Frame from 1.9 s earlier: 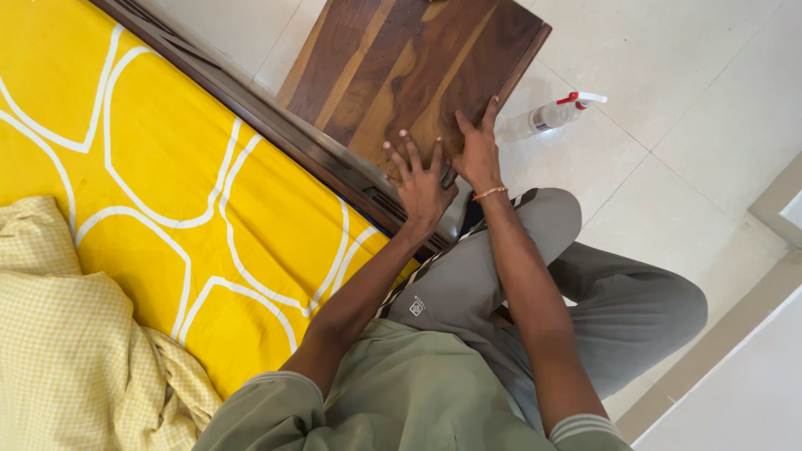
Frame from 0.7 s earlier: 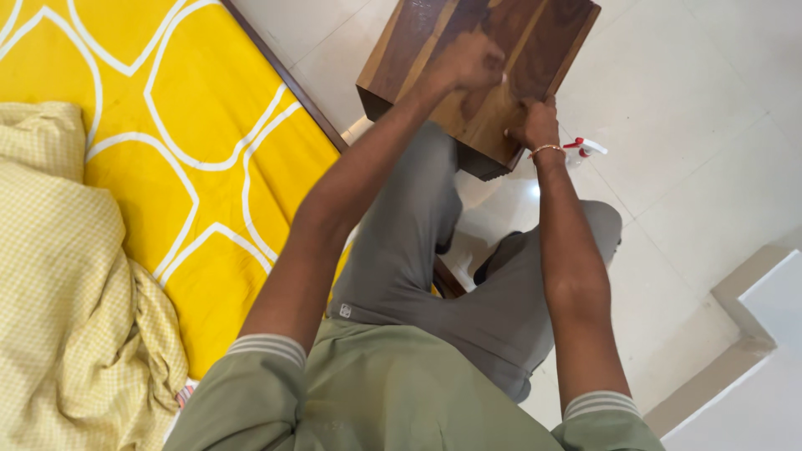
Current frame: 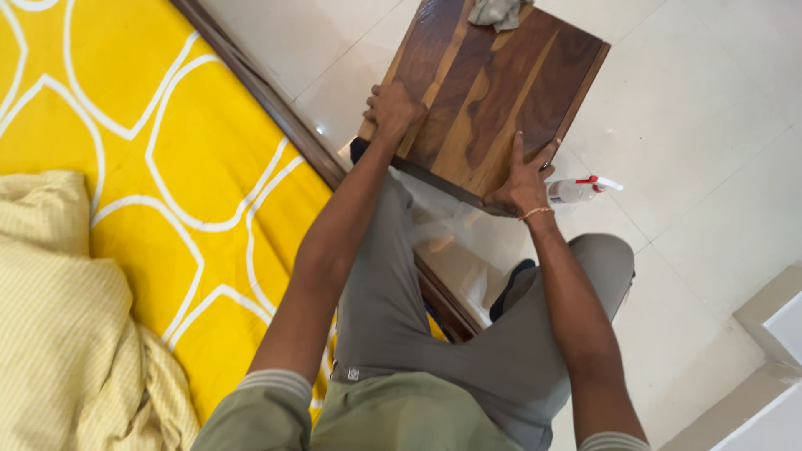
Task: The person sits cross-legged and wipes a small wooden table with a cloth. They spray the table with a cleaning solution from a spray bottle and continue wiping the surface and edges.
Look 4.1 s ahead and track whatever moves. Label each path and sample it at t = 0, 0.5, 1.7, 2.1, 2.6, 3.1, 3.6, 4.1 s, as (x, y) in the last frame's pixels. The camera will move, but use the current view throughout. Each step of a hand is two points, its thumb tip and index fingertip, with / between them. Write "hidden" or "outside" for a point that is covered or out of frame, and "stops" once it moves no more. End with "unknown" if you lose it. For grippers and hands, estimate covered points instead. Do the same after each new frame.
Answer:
small wooden table: (486, 100) (489, 93) (533, 133) stops
grey cloth: (497, 11) (497, 11) (526, 121) (501, 178) (492, 153) (569, 211) (578, 173) (497, 184)
left hand: (424, 109)/(396, 89) (415, 110)/(394, 97) (509, 141)/(529, 129) (471, 195)/(511, 186) (453, 136)/(477, 101) (470, 136)/(485, 107) (470, 135)/(475, 97) (453, 123)/(447, 92)
right hand: (481, 206)/(521, 131) (482, 208)/(524, 130) (519, 265)/(564, 203) (515, 252)/(564, 206) (479, 184)/(476, 159) (552, 224)/(561, 198) (560, 189)/(558, 171) (482, 215)/(479, 185)

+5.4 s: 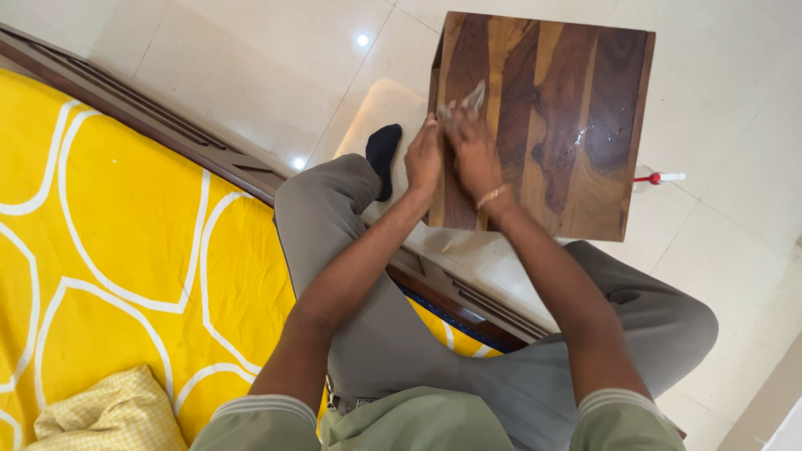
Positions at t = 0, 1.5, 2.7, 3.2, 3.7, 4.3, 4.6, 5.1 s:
small wooden table: (539, 125) (539, 125) (539, 125) (509, 143) (509, 145) (508, 138) (509, 134) (517, 137)
grey cloth: (462, 108) (599, 15) (573, 210) (564, 219) (564, 218) (564, 213) (568, 211) (578, 207)
left hand: (431, 125)/(432, 117) (461, 139)/(447, 109) (496, 227)/(495, 180) (443, 259)/(451, 185) (447, 257)/(451, 188) (447, 251)/(450, 183) (447, 250)/(451, 179) (456, 238)/(457, 171)
right hand: (464, 139)/(441, 114) (582, 40)/(571, 17) (569, 231)/(565, 214) (544, 272)/(589, 209) (544, 262)/(579, 207) (550, 259)/(577, 202) (554, 258)/(579, 199) (557, 235)/(587, 198)

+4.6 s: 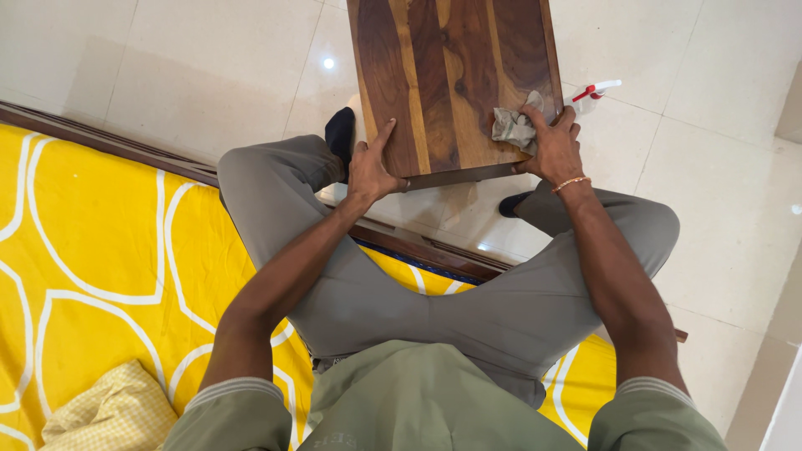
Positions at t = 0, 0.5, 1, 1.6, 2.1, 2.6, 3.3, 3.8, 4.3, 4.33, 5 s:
small wooden table: (456, 75) (462, 75) (464, 80) (471, 65) (467, 63) (466, 66) (458, 56) (454, 52) (460, 61) (461, 61) (463, 74)
grey cloth: (516, 125) (522, 117) (540, 78) (548, 32) (550, 21) (555, 14) outside outside outside stops
left hand: (407, 189)/(392, 119) (406, 172)/(390, 107) (406, 144)/(382, 81) (406, 94)/(384, 46) (403, 74)/(376, 34) (400, 63)/(368, 27) (377, 41)/(354, 50) (355, 43)/(358, 61) (363, 57)/(366, 82) (363, 56)/(365, 82) (362, 44)/(363, 77)
right hand: (516, 176)/(521, 108) (506, 148)/(529, 106) (532, 77)/(552, 68) (546, 32)/(563, 22) (547, 25)/(559, 12) (548, 13)/(553, 20) outside outside outside outside outside

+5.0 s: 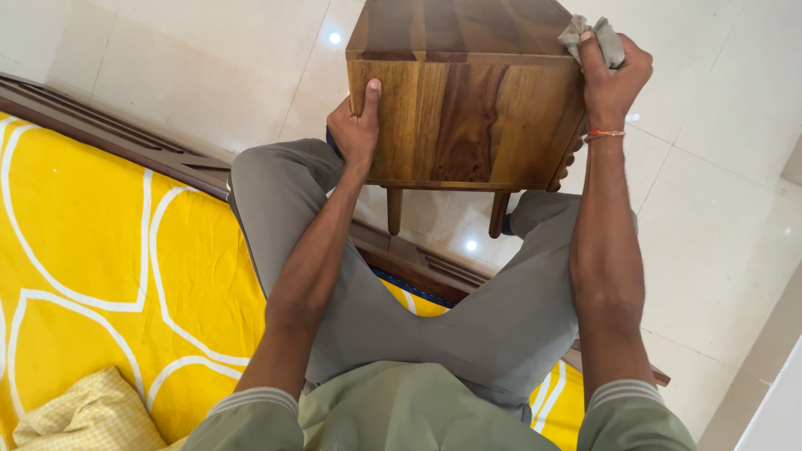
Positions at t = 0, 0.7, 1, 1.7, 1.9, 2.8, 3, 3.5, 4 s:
grey cloth: (591, 41) (592, 22) (593, 19) (591, 18) stops
left hand: (375, 81)/(370, 110) (377, 66)/(377, 97) (375, 66)/(376, 98) (376, 64)/(377, 97) (376, 62)/(378, 95) (380, 50)/(375, 93) (380, 52)/(375, 94) stops
right hand: (590, 34)/(592, 54) (591, 13)/(596, 36) (590, 8)/(596, 33) (590, 8)/(595, 29) (590, 7)/(596, 30) (591, 1)/(599, 26) (590, 4)/(594, 20) outside/(594, 11) outside/(597, 7)

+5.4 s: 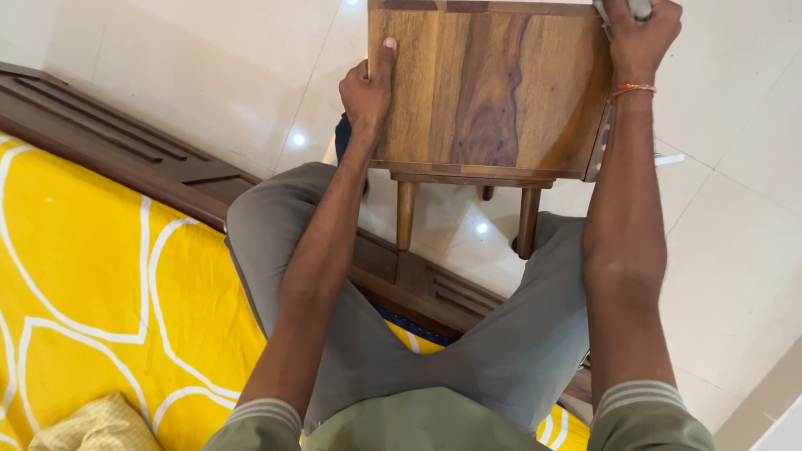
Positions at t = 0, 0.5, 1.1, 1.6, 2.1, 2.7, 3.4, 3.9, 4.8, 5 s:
small wooden table: (489, 94) (484, 86) (479, 84) (473, 87) (496, 111) (499, 144) (543, 230) stops
grey cloth: (623, 9) outside outside outside (538, 63) (584, 234) stops
clear spray bottle with red and white trigger: (664, 159) (664, 159) (664, 159) (664, 159) (664, 159) (664, 159) (664, 159) (674, 268) (599, 446) (564, 419)
left hand: (391, 45)/(390, 85) (386, 42)/(387, 82) (382, 41)/(384, 86) (385, 39)/(384, 84) (390, 43)/(384, 81) (389, 104)/(354, 90) (496, 173)/(490, 135) (548, 209)/(551, 183) (542, 332)/(538, 281) (534, 321)/(518, 273)
right hand: outside outside outside outside (538, 55)/(553, 29) (643, 152)/(672, 136) (622, 204)/(657, 166) (662, 200)/(674, 193) (584, 299)/(608, 258) (529, 293)/(544, 236)

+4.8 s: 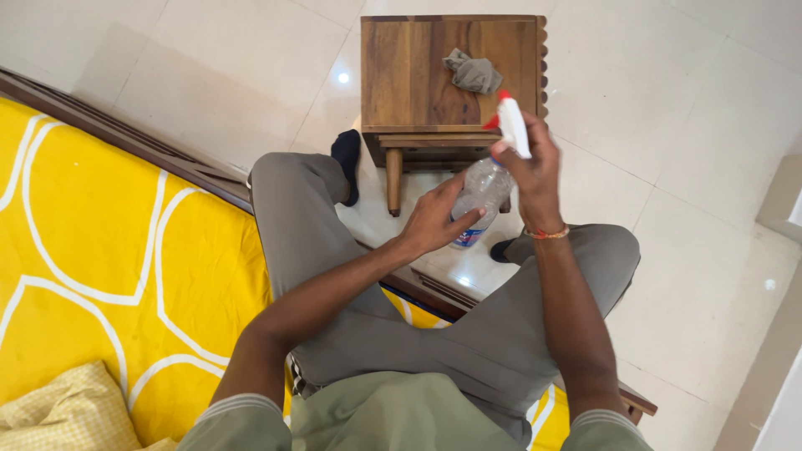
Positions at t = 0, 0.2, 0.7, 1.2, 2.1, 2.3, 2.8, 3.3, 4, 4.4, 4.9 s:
clear spray bottle with red and white trigger: (486, 185) (470, 189) (456, 181) (470, 198) (507, 210) (509, 207) (515, 190) (563, 151) (584, 132) (568, 128) (554, 134)
left hand: (481, 212)/(472, 167) (473, 203)/(458, 170) (461, 194)/(438, 172) (475, 212)/(454, 191) (505, 224)/(496, 190) (507, 219)/(500, 190) (508, 211)/(503, 174) (536, 179)/(540, 129) (564, 155)/(579, 109) (544, 156)/(557, 115) (543, 160)/(545, 125)
right hand: (494, 146)/(508, 112) (456, 156)/(464, 113) (442, 132)/(441, 117) (464, 157)/(454, 140) (515, 164)/(517, 152) (520, 163)/(522, 146) (520, 148)/(531, 119) (570, 156)/(586, 121) (574, 133)/(599, 115) (558, 136)/(573, 118) (554, 140)/(563, 119)

